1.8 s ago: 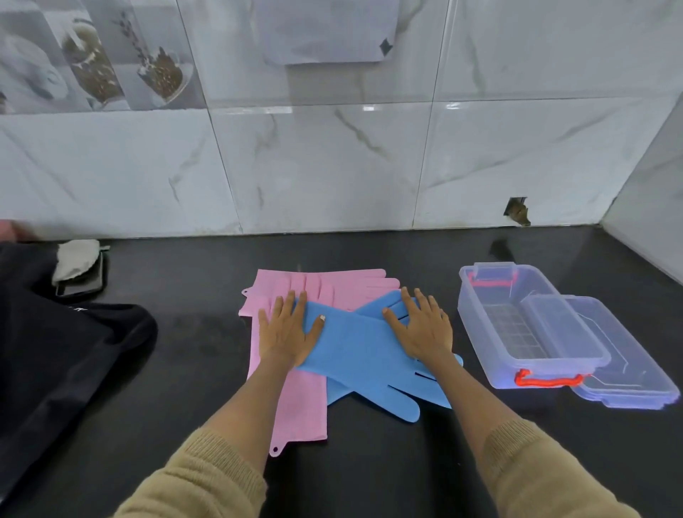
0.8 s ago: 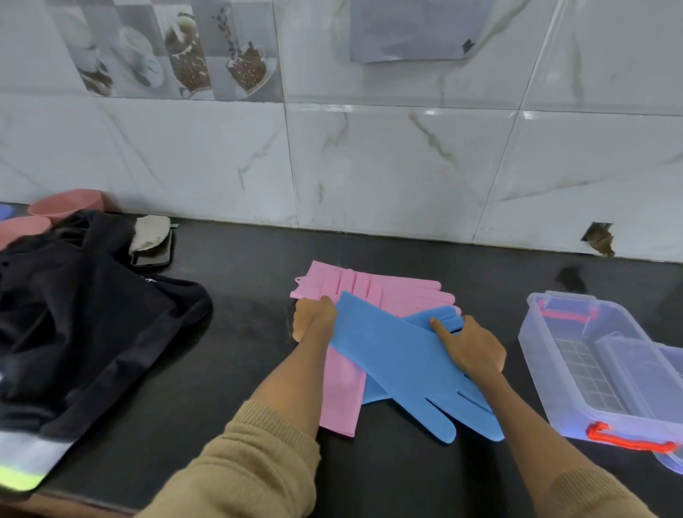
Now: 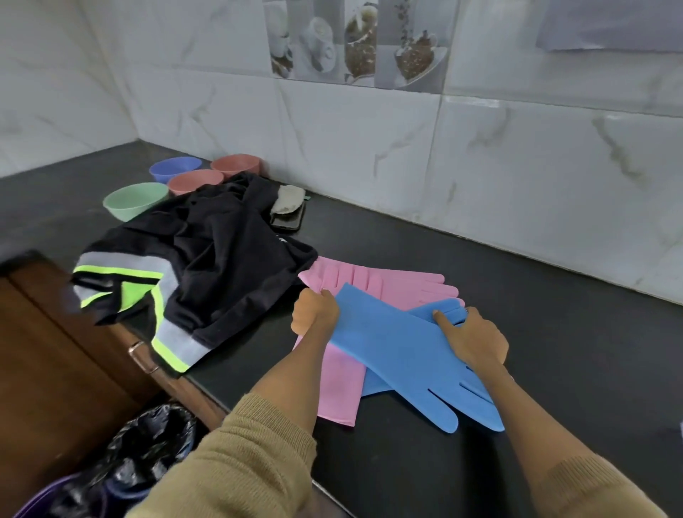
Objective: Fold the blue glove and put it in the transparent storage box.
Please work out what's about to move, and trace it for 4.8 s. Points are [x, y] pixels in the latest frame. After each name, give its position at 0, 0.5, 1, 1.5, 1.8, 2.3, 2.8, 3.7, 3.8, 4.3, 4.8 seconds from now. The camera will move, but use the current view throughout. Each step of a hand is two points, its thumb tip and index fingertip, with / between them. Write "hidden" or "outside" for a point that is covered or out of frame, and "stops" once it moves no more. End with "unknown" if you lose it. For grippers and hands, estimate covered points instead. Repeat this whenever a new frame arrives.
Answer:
blue silicone glove: [406, 350] [347, 341] [357, 351] [389, 356] [463, 388] [567, 439] [568, 357] [553, 436] [554, 435] [633, 487] [643, 491]
blue silicone glove: [427, 314] [358, 302] [410, 350] stops
pink silicone glove: [341, 363] [282, 369] [313, 340] stops
pink silicone glove: [393, 286] [333, 283] [341, 285] stops
left hand: [323, 292]/[317, 302] [261, 303]/[242, 318] [379, 313]/[375, 297] [438, 329]/[427, 326] [522, 361]/[502, 356] [582, 400]/[546, 389] [584, 331]/[574, 323] [514, 362]/[505, 368] [515, 372]/[511, 381] [555, 407]/[555, 420] [538, 380]/[531, 393]
right hand: [439, 311]/[464, 319] [374, 298]/[398, 299] [404, 317]/[414, 316] [456, 344]/[459, 346] [539, 374]/[538, 377] [665, 430]/[669, 435] [671, 330]/[671, 321] [640, 418]/[653, 424] [614, 425]/[622, 433] [679, 465]/outside [668, 422]/[672, 416]

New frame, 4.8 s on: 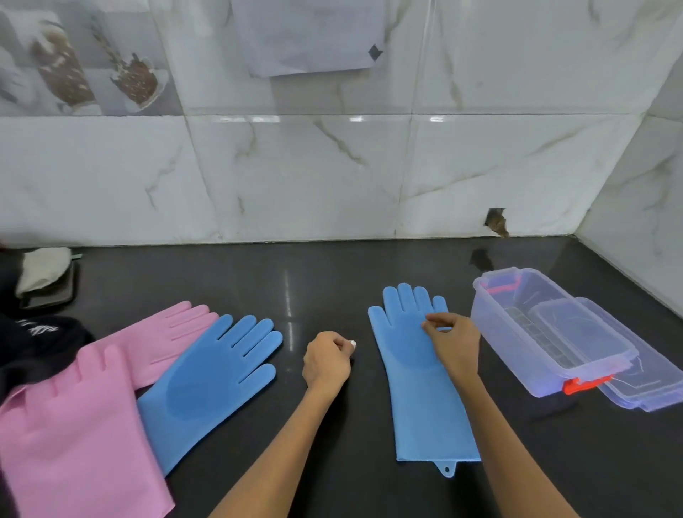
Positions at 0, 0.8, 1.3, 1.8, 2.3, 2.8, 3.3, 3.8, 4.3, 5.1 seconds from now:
blue silicone glove: [424, 379] [428, 375] [428, 375] [428, 375] [428, 375] [428, 375] [431, 379] [428, 374] [395, 368] [319, 377]
blue silicone glove: [203, 387] [190, 391] [241, 375] [321, 375] [320, 375] [319, 371] [319, 371] [319, 371] [319, 371] [319, 379]
left hand: [351, 338]/[350, 350] [176, 372]/[169, 369] [227, 346]/[227, 352] [287, 352]/[287, 361] [286, 351]/[286, 357] [388, 358]/[375, 340] [403, 359]/[395, 341] [399, 357]/[399, 324] [368, 343]/[371, 305] [284, 350]/[274, 341]
right hand: [427, 323]/[429, 317] [238, 396]/[246, 418] [297, 359]/[292, 371] [363, 330]/[363, 338] [357, 355]/[358, 351] [460, 357]/[472, 345] [450, 345]/[463, 339] [436, 325]/[428, 326] [420, 316]/[412, 304] [350, 338]/[361, 323]

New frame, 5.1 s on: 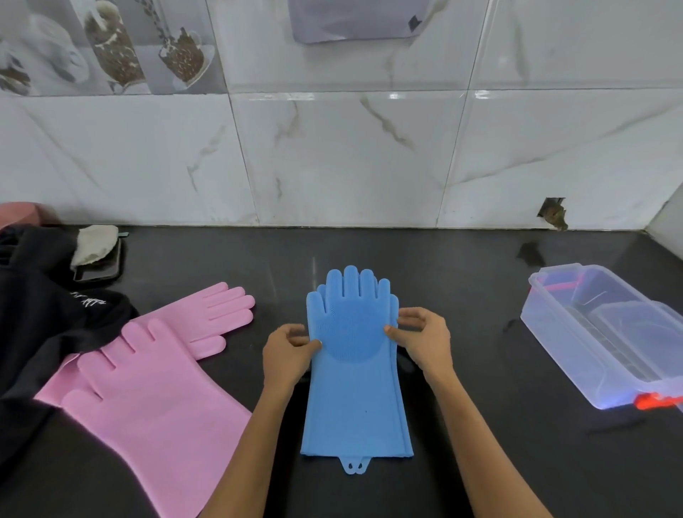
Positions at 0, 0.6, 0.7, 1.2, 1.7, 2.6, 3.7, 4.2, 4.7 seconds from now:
blue silicone glove: [354, 368] [359, 369] [358, 369] [356, 368] [356, 367] [357, 368] [351, 301] stops
blue silicone glove: [356, 372] [360, 371] [359, 371] [357, 369] [357, 368] [357, 369] [351, 302] stops
left hand: [316, 338]/[307, 329] [320, 341]/[318, 337] [320, 342]/[316, 337] [321, 340]/[316, 342] [322, 345]/[319, 346] [282, 411]/[319, 385] [320, 302]/[316, 325] [322, 302]/[309, 311] [323, 298]/[325, 278]
right hand: [385, 330]/[398, 315] [395, 351]/[399, 345] [395, 351]/[399, 344] [392, 353]/[390, 351] [392, 352]/[390, 349] [417, 386]/[396, 378] [394, 319]/[394, 323] [398, 294]/[397, 306] [375, 292]/[383, 274]

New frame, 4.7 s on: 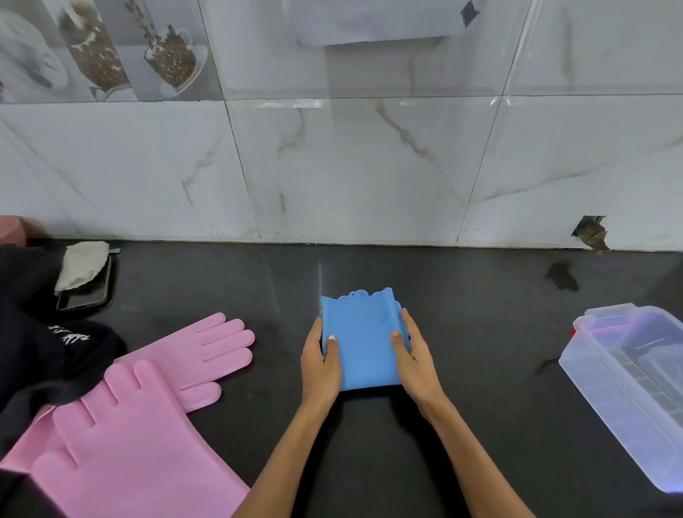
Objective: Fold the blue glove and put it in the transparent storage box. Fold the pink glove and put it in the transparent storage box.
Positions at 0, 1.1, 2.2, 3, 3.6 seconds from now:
blue silicone glove: [363, 342] [605, 345] [667, 380] [645, 391] [645, 391]
blue silicone glove: [363, 344] [580, 336] [643, 376] [628, 389] [628, 389]
left hand: [331, 338]/[333, 313] [548, 314]/[537, 285] [670, 400]/[629, 339] [627, 332]/[606, 281] [316, 350]/[300, 315]
right hand: [392, 331]/[400, 308] [637, 329]/[642, 291] [681, 386]/[657, 337] outside/[679, 318] [351, 356]/[354, 327]

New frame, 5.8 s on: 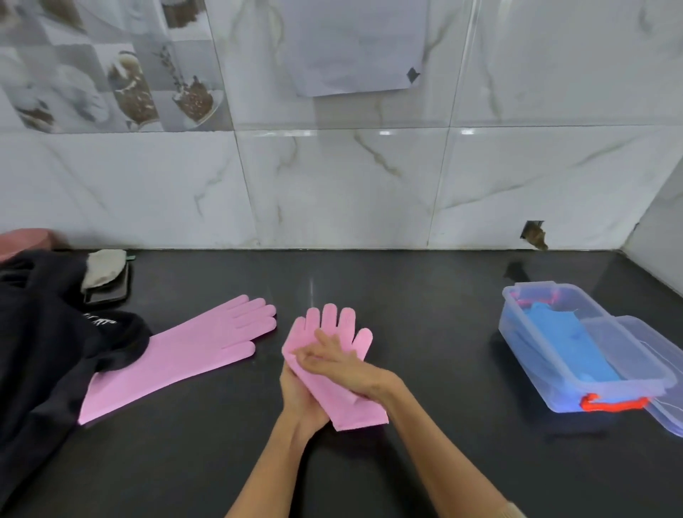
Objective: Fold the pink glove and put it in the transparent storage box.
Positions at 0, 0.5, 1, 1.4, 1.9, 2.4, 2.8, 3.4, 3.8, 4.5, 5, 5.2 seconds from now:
pink silicone glove: [333, 368] [289, 384] [281, 399] [292, 395] [290, 391] [290, 389] [290, 389] [290, 389] [290, 389] [290, 389] [290, 389] [300, 387]
pink silicone glove: [179, 355] [179, 355] [179, 355] [179, 355] [183, 350] [202, 319] [220, 309] [370, 327] [395, 371] [397, 390] [389, 391] [389, 391]
right hand: [296, 357]/[283, 352] [242, 407]/[255, 391] [330, 376]/[333, 389] [335, 365]/[336, 372] [328, 347]/[329, 352] [231, 351]/[233, 338] [247, 306]/[287, 262] [398, 260]/[393, 263] [416, 338]/[419, 336] [426, 365]/[426, 368] [383, 360]/[387, 345] [327, 373]/[335, 366]

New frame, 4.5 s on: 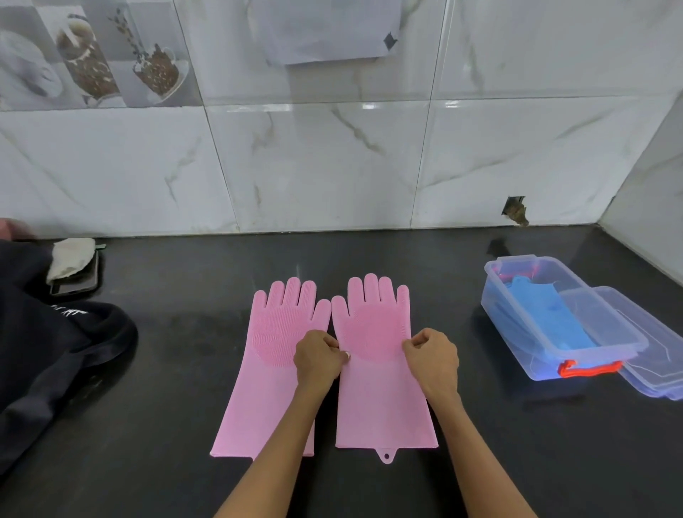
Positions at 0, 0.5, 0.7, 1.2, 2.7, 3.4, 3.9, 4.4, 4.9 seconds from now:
pink silicone glove: [275, 368] [275, 368] [281, 368] [272, 361] [375, 368] [375, 368] [375, 368] [374, 364] [375, 360]
left hand: [349, 353]/[339, 347] [286, 328]/[276, 323] [260, 343]/[234, 347] [280, 329]/[278, 306] [337, 348]/[336, 359] [335, 359]/[343, 361] [323, 377]/[341, 371] [317, 396]/[338, 375] [383, 289]/[378, 300]
right hand: [408, 340]/[409, 344] [365, 337]/[369, 323] [309, 353]/[318, 347] [284, 331]/[291, 308] [412, 342]/[411, 336] [414, 357]/[405, 356] [403, 351]/[403, 343] [407, 373]/[396, 357] [419, 377]/[393, 364]

